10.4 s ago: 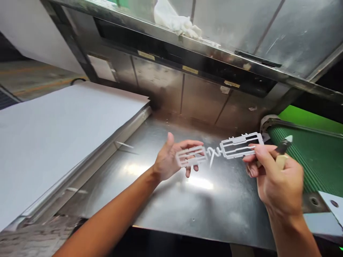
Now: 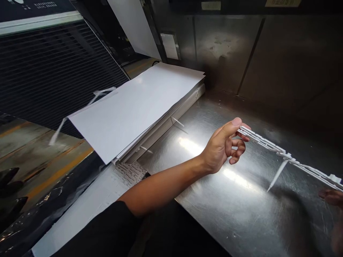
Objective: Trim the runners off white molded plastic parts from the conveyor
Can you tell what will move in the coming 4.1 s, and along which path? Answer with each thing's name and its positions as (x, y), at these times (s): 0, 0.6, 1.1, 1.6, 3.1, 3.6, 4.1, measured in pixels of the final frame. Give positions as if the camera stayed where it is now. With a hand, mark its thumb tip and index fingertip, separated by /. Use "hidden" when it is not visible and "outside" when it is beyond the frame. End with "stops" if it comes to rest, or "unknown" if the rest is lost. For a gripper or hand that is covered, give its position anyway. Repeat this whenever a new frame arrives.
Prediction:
white plastic slotted frame: (258, 140) (261, 135) (255, 132) (253, 144) (254, 147) (253, 147) (254, 152)
white plastic slotted frame: (320, 176) (328, 172) (328, 171) (327, 179) (323, 174) (334, 177) (325, 150)
white curvy plastic runner: (286, 158) (292, 153) (284, 147) (282, 157) (284, 159) (283, 160) (286, 151)
left hand: (246, 118)/(248, 131) (243, 120)/(249, 129) (247, 122)/(245, 132) (246, 134)/(251, 133) (247, 129)/(252, 144) (240, 129)/(253, 143) (269, 158)/(263, 147)

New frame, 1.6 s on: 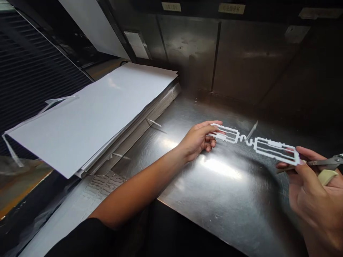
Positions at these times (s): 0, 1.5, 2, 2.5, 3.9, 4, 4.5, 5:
white plastic slotted frame: (224, 133) (225, 136) (225, 135) (224, 139) (235, 157) (235, 157) (234, 157) (210, 180)
white plastic slotted frame: (277, 151) (274, 148) (281, 148) (272, 129) (298, 157) (297, 157) (292, 157) (249, 160)
white curvy plastic runner: (247, 140) (248, 141) (247, 142) (247, 134) (263, 156) (263, 156) (261, 156) (229, 172)
cutting nippers with pale handles: (328, 166) (317, 157) (333, 162) (328, 160) (256, 166) (256, 166) (256, 167) (227, 180)
left hand: (217, 125)/(222, 124) (217, 120)/(223, 133) (213, 121)/(224, 132) (235, 142)/(232, 134) (245, 157)/(245, 150) (244, 157)/(245, 150) (244, 157)/(242, 152) (244, 162)/(239, 166)
right hand: (291, 158)/(299, 148) (282, 152)/(289, 153) (296, 154)/(299, 153) (297, 153)/(294, 152) (256, 169)/(251, 179) (255, 169)/(251, 179) (252, 170)/(255, 182) (223, 189)/(232, 189)

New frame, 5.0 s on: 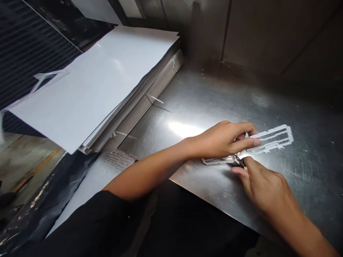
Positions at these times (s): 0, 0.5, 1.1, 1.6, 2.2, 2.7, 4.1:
white plastic slotted frame: (271, 139) (268, 123) (251, 122) (258, 119) (262, 129) stops
white curvy plastic runner: (243, 152) (242, 146) (278, 143) (303, 119) (304, 133) stops
cutting nippers with pale handles: (239, 161) (248, 159) (318, 147) (293, 145) (287, 146) stops
left hand: (263, 141)/(255, 146) (266, 139)/(250, 137) (275, 135)/(258, 139) (266, 118)/(243, 121) (268, 126)/(244, 129) (269, 127)/(243, 130) (264, 126)/(249, 126)
right hand: (234, 170)/(243, 170) (247, 167)/(254, 177) (285, 146)/(282, 150) (295, 149)/(293, 128) (287, 149)/(300, 123) (282, 149)/(304, 121) (286, 149)/(283, 140)

